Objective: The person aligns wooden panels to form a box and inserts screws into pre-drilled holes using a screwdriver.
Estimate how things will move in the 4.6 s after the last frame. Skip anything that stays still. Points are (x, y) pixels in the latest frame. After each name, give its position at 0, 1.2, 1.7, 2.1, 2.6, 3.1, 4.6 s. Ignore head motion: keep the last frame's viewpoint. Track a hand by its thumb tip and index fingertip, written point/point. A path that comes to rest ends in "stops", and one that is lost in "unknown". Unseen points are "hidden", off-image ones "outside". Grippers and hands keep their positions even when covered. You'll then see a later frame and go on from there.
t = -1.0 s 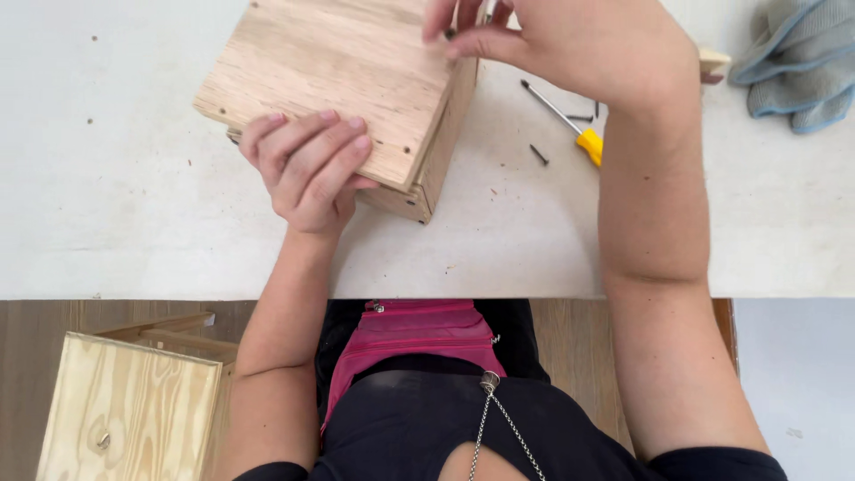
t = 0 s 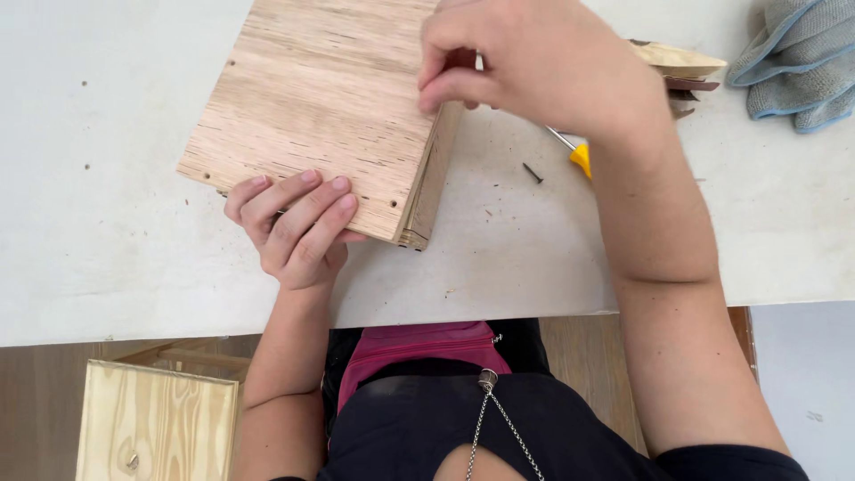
right hand: (423, 101)/(442, 95) (412, 113)/(453, 81) (427, 105)/(416, 89) (417, 107)/(441, 91) (435, 98)/(437, 99) (410, 100)/(453, 76) (415, 117)/(451, 79)

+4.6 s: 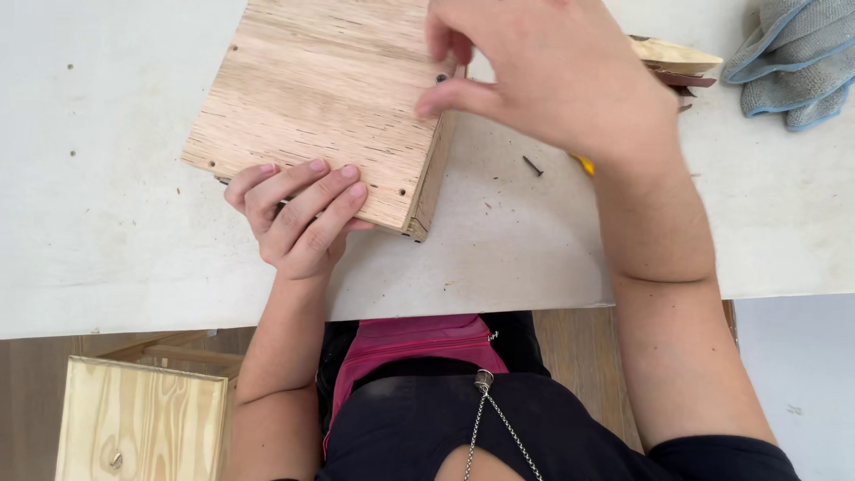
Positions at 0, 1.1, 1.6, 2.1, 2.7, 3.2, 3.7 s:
right hand: (419, 105)/(457, 67) (418, 108)/(459, 69) (413, 103)/(456, 71) (441, 103)/(439, 72) (429, 93)/(443, 77) (419, 104)/(453, 63) (428, 82)/(421, 105)

